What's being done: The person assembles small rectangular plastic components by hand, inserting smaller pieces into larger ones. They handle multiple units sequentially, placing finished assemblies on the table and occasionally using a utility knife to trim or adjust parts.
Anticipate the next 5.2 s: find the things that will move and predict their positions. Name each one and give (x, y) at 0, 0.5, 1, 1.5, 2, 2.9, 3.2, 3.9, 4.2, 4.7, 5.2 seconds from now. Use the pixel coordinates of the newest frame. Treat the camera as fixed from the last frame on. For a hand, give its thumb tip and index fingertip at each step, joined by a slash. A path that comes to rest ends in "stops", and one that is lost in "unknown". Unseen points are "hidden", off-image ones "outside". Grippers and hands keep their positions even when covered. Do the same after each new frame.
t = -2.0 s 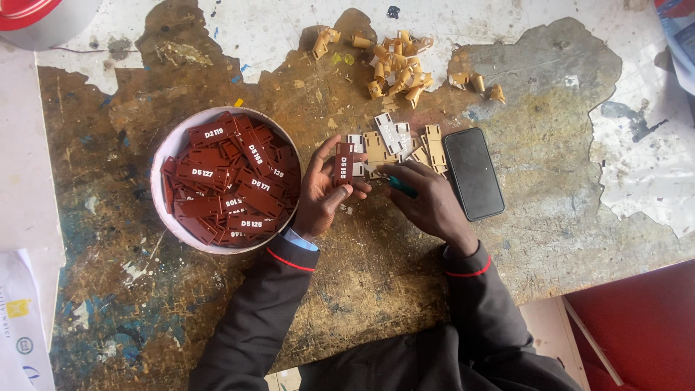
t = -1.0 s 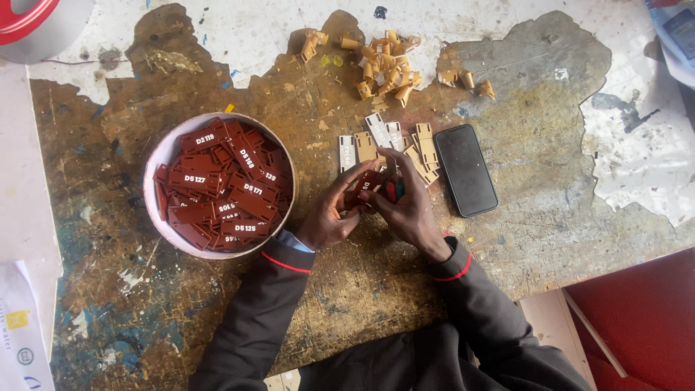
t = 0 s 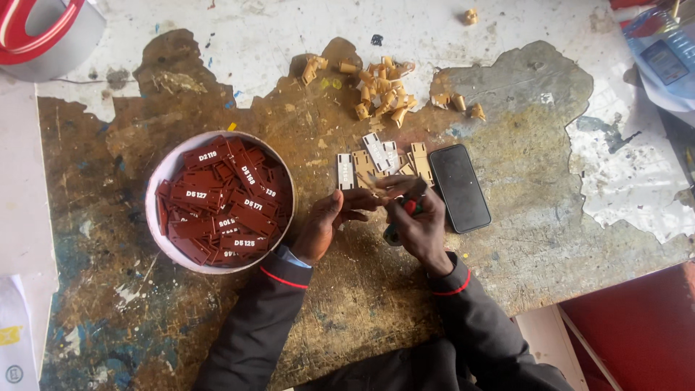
dark red tag marked D5 158: (374, 190) (350, 196) stops
teal utility knife: (407, 209) (387, 217) (383, 249) (383, 252) (383, 253) (382, 254) (381, 255) (381, 257) (381, 257) (382, 266) (382, 266)
left hand: (337, 191)/(369, 190) (332, 189)/(343, 184) (352, 198)/(356, 201) (354, 200)/(356, 203) (355, 200)/(356, 203) (356, 201)/(356, 204) (355, 200)/(356, 204) (356, 201)/(357, 206) stops
right hand: (379, 198)/(387, 195) (371, 208)/(359, 182) (361, 201)/(354, 226) (361, 203)/(355, 223) (362, 203)/(355, 225) (361, 204)/(357, 224) (360, 203)/(354, 221) (358, 204)/(355, 223) (359, 204)/(356, 224) (357, 206)/(355, 222) (356, 209)/(355, 223)

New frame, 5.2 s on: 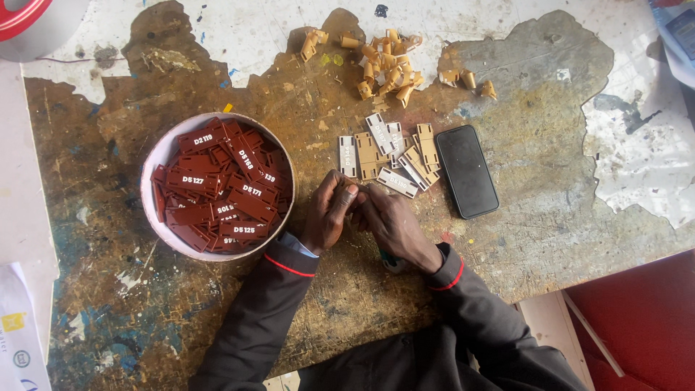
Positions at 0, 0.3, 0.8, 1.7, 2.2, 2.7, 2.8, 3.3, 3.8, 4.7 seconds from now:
dark red tag marked D5 158: (354, 185) (354, 183) (354, 183) (353, 184) (353, 184) (352, 182) (352, 182) (351, 182) (352, 181) (338, 176)
teal utility knife: (386, 254) (386, 254) (389, 254) (390, 258) (391, 258) (393, 258) (393, 258) (395, 258) (399, 256) (365, 194)
left hand: (354, 187)/(357, 196) (353, 184)/(354, 190) (352, 184)/(354, 190) (351, 185)/(355, 193) (351, 186)/(355, 193) (350, 185)/(353, 188) (351, 185)/(354, 189) (352, 185)/(358, 194) (355, 187)/(365, 183) (332, 171)/(351, 162)
right hand: (359, 196)/(358, 210) (362, 195)/(357, 207) (359, 194)/(359, 210) (359, 198)/(360, 210) (360, 202)/(361, 212) (362, 198)/(362, 209) (362, 196)/(363, 208) (361, 198)/(364, 209) (365, 202)/(367, 213) (369, 202)/(373, 207)

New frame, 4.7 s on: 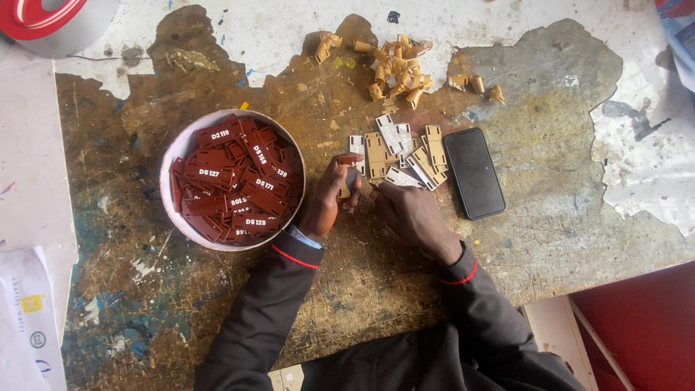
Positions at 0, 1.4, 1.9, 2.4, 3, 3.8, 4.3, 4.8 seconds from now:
dark red tag marked D5 158: (349, 172) (363, 179) (358, 179) (345, 177) (348, 172) (355, 185) (364, 171) (362, 175)
teal utility knife: (375, 188) hidden hidden (401, 206) stops
tan backing paper: (344, 190) (366, 188) (363, 195) (413, 183) (418, 78) hidden hidden hidden
left hand: (343, 166)/(361, 159) (355, 179)/(375, 175) (349, 173)/(368, 169) (334, 163)/(351, 156) (338, 165)/(353, 153) (350, 168)/(353, 177) (356, 170)/(361, 171) (343, 166)/(353, 175)
right hand: (378, 198)/(381, 203) (376, 190)/(370, 199) (380, 189)/(376, 195) (403, 175)/(403, 174) (415, 164)/(455, 118) (368, 192)/(368, 184) (384, 177)/(382, 171) (383, 184)/(376, 176)

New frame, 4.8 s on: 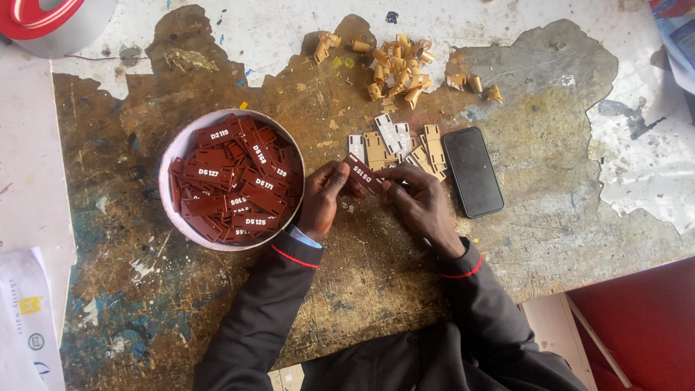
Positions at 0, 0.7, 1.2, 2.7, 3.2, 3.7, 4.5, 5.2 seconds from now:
dark red tag marked D5 158: (363, 174) (360, 185) (300, 170) (251, 174) stops
teal utility knife: (403, 203) (403, 203) hidden (390, 175) (436, 173) (409, 191) (424, 179) (399, 191)
white paper-covered tag: (356, 149) (356, 149) (356, 149) (355, 155) (354, 162) (353, 170) (351, 167) (355, 172)
white paper-covered tag: (389, 134) (389, 134) (389, 134) (389, 134) (389, 134) (376, 140) hidden hidden
left hand: (343, 165)/(353, 174) (330, 160)/(349, 168) (349, 172)/(353, 161) (355, 180)/(358, 159) (343, 182)/(350, 162) (343, 189)/(354, 154) (349, 172)/(355, 166) (353, 175)/(356, 171)
right hand: (384, 182)/(376, 174) (384, 188)/(376, 182) (363, 180)/(352, 167) (386, 183)/(382, 156) (447, 153)/(449, 130) (412, 173)/(405, 149) (428, 155)/(423, 140) (394, 170)/(388, 154)

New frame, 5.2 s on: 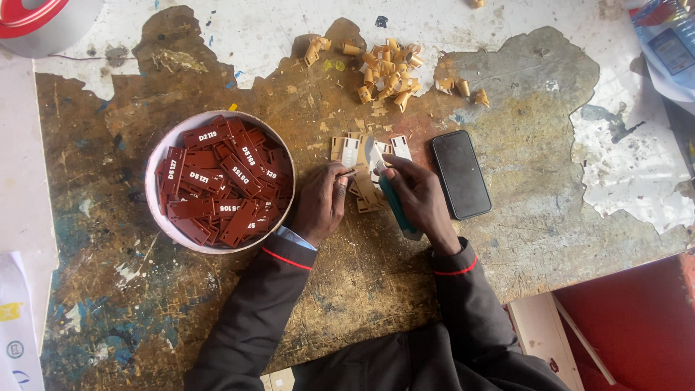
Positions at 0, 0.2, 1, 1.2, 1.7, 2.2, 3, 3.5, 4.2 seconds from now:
teal utility knife: (390, 193) (397, 187) (374, 214) (373, 212) (372, 214) stops
white paper-covered tag: (346, 174) (345, 174) (331, 178) stops
right hand: (385, 172)/(379, 156) (385, 171)/(383, 155) (361, 184)/(347, 188) (363, 184)/(348, 187) (366, 186)/(349, 181) (365, 186)/(349, 179) (355, 190)/(337, 180) (358, 190)/(342, 181) (362, 190)/(345, 179)

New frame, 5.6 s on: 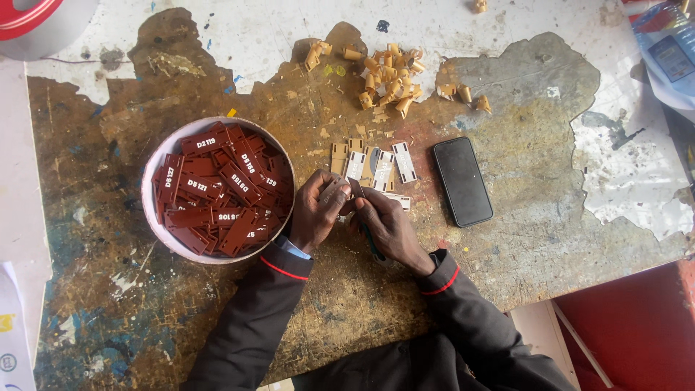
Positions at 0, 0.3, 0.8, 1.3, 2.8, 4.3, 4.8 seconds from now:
left hand: (346, 186)/(342, 189) (346, 186)/(342, 189) (346, 185)/(343, 187) (347, 181)/(344, 171) (343, 181)/(343, 183) stops

